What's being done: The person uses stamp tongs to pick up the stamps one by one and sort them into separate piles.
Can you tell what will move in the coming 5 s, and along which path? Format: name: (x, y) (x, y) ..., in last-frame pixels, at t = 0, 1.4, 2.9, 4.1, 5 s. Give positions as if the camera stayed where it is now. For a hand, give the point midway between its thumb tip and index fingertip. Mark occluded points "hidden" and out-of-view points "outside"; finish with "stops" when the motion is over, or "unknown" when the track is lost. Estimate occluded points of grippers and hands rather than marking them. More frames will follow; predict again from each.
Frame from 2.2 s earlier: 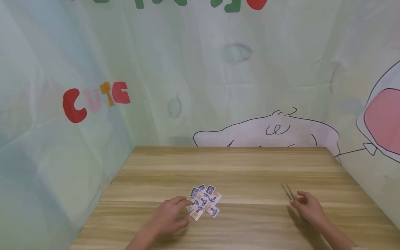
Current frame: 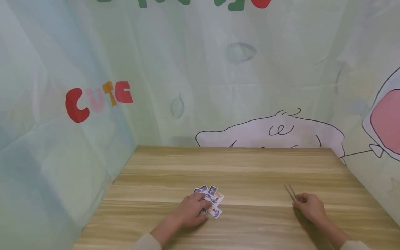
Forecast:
metal stamp tongs: (294, 197) (295, 194) (271, 191) (255, 189) (244, 190)
left hand: (202, 208) (203, 208) (208, 202) stops
right hand: (287, 198) (291, 195) (265, 191) (249, 188) (240, 189)

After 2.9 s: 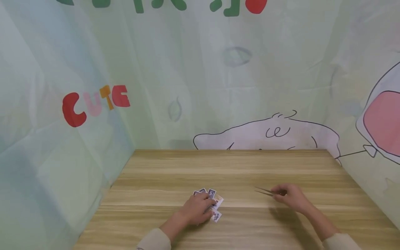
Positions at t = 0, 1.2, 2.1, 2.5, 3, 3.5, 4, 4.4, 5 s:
metal stamp tongs: (269, 192) (252, 190) (242, 192) (238, 194) (236, 197) (234, 197) (235, 197) (236, 196) (242, 194)
orange and white postage stamp: (217, 201) (217, 201) (217, 201) (217, 201) (217, 201) (217, 201) (219, 201) (220, 200) (224, 194)
right hand: (263, 193) (247, 190) (238, 191) (235, 193) (233, 195) (231, 196) (230, 195) (232, 195) (239, 193)

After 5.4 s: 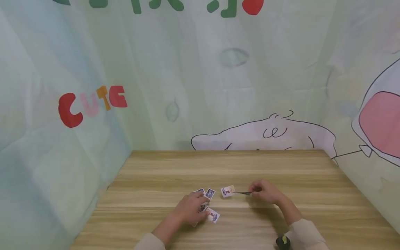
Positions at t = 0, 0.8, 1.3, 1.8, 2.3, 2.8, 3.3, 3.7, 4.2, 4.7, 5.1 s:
metal stamp tongs: (247, 193) (257, 193) (265, 192) (271, 190) (276, 190) (281, 190) (284, 187) (285, 188) (285, 188) (286, 189) (288, 191)
orange and white postage stamp: (228, 191) (239, 190) (246, 187) (253, 184) (259, 184) (263, 183) (267, 180) (269, 180) stops
left hand: (202, 204) (199, 208) (200, 218) stops
right hand: (242, 193) (253, 193) (260, 192) (266, 191) (272, 192) (277, 191) (280, 190) (280, 189) (280, 189) (281, 190) (284, 192)

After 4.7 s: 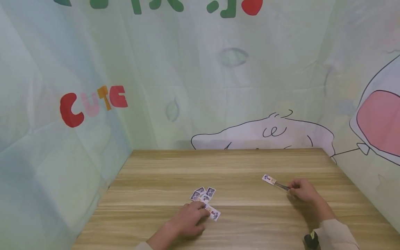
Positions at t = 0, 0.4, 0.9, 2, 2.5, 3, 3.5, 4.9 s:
metal stamp tongs: (285, 187) (287, 189) (283, 192) (264, 197) (256, 202) (250, 205) (242, 209) (232, 213)
right hand: (281, 189) (283, 191) (280, 194) (260, 199) (254, 202) (247, 204) (240, 208) (229, 212)

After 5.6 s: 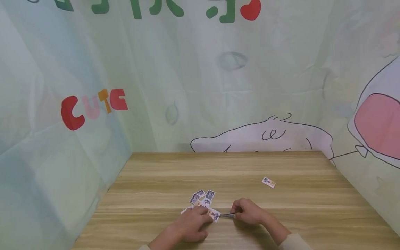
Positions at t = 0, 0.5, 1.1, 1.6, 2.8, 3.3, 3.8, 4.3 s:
metal stamp tongs: (231, 215) (233, 216) (237, 214) (242, 211) (259, 201) (265, 197) (272, 195) (278, 194)
orange and white postage stamp: (214, 215) (216, 214) (219, 210) (224, 206) (242, 195) (248, 189) (255, 185) (261, 185)
left hand: (202, 224) (202, 224) (199, 218) (192, 216) (185, 207) (188, 206) stops
right hand: (226, 213) (229, 215) (232, 214) (238, 211) (255, 203) (260, 199) (267, 196) (273, 195)

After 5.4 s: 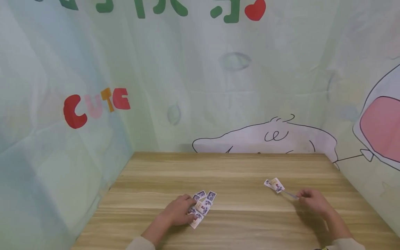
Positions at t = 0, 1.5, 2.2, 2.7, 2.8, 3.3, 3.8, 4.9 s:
metal stamp tongs: (293, 196) (292, 196) (292, 197) (285, 196) (284, 196) (275, 195) (266, 194) (248, 194)
right hand: (289, 198) (287, 198) (288, 200) (280, 198) (279, 197) (268, 195) (260, 195) (244, 194)

